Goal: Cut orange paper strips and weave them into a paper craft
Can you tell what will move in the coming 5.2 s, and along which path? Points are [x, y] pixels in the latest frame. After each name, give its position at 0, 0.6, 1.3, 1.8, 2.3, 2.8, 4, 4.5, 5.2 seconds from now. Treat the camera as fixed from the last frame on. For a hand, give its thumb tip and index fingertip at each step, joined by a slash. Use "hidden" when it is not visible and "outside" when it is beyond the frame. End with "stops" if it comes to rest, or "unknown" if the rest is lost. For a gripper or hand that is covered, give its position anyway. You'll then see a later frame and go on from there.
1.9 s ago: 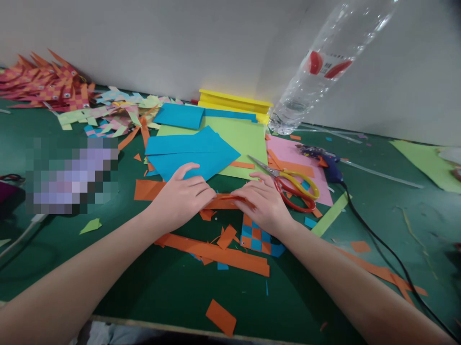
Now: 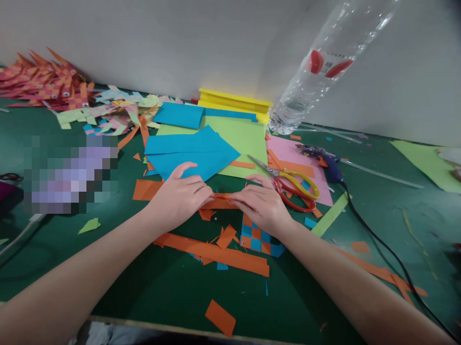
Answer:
left hand: [212, 191]/[206, 199] [207, 187]/[207, 191] [218, 197]/[218, 199] [216, 196]/[217, 201] [216, 195]/[216, 201] [213, 196]/[217, 202] [217, 198]/[219, 204] [220, 199]/[215, 204] [219, 198]/[214, 202]
right hand: [234, 199]/[229, 201] [235, 195]/[233, 199] [235, 201]/[229, 205] [234, 202]/[228, 206] [229, 205]/[228, 207] [229, 207]/[231, 210] [228, 209]/[227, 208] [228, 205]/[229, 206] [228, 204]/[227, 205]

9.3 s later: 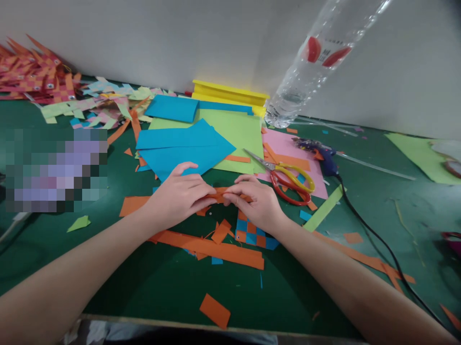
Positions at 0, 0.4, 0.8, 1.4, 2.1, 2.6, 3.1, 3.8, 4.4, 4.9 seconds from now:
right hand: [224, 195]/[224, 203] [224, 193]/[224, 203] [225, 195]/[224, 202] [220, 203]/[220, 202] [219, 206]/[221, 209] [222, 199]/[221, 202] [222, 198]/[223, 205] [223, 197]/[225, 205] [220, 202]/[220, 204] [221, 203]/[220, 207]

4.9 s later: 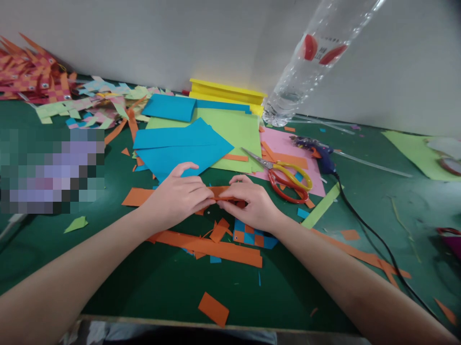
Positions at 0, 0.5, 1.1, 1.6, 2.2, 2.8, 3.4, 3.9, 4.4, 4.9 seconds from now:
long orange paper strip: [202, 195] [200, 193] [199, 194] [199, 194] [199, 194] [203, 193] [205, 186] [211, 183] [226, 181] [236, 189]
left hand: [216, 197]/[208, 202] [214, 195]/[206, 198] [213, 194]/[203, 198] [214, 194]/[204, 198] [209, 191]/[202, 197] [210, 193]/[205, 195] [205, 185]/[196, 189] [205, 185]/[196, 188] [208, 186]/[201, 191] [216, 195]/[207, 200]
right hand: [219, 202]/[218, 206] [219, 197]/[220, 202] [222, 193]/[218, 197] [223, 193]/[219, 196] [220, 200]/[218, 204] [223, 197]/[222, 201] [241, 179]/[243, 184] [265, 168]/[268, 175] [241, 182]/[242, 164] [222, 195]/[223, 201]

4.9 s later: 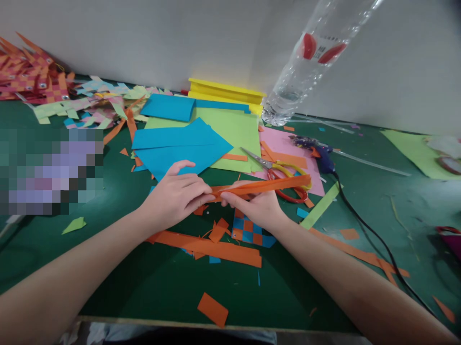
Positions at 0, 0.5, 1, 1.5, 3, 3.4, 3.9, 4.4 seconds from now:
long orange paper strip: [235, 189] [239, 187] [246, 187] [256, 179] [272, 191] [264, 187] [258, 187] [243, 178]
right hand: [221, 195]/[223, 201] [225, 189]/[228, 199] [220, 199]/[221, 203] [229, 185]/[230, 192] [225, 190]/[226, 197] [227, 188]/[225, 197] [224, 190]/[224, 196] [231, 178]/[230, 186]

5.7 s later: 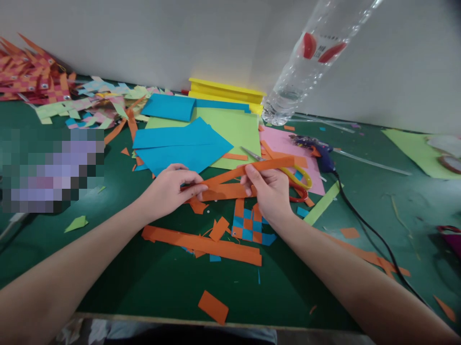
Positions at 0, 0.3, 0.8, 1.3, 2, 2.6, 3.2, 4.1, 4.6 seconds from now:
long orange paper strip: [233, 173] [236, 171] [246, 170] [263, 186] [242, 170] [249, 173] [237, 192] [241, 202] [244, 208]
left hand: [210, 187]/[198, 199] [208, 183]/[197, 198] [206, 181]/[200, 195] [211, 188]/[207, 195] [193, 161]/[191, 171] [185, 156]/[186, 168] [201, 170]/[202, 181] [204, 178]/[196, 189] [203, 181]/[197, 190]
right hand: [247, 165]/[241, 185] [254, 162]/[250, 181] [257, 163]/[253, 175] [229, 183]/[228, 189] [251, 169]/[239, 183] [329, 161]/[298, 170] [272, 175]/[274, 168] [277, 180]/[278, 168] [276, 178]/[277, 168]

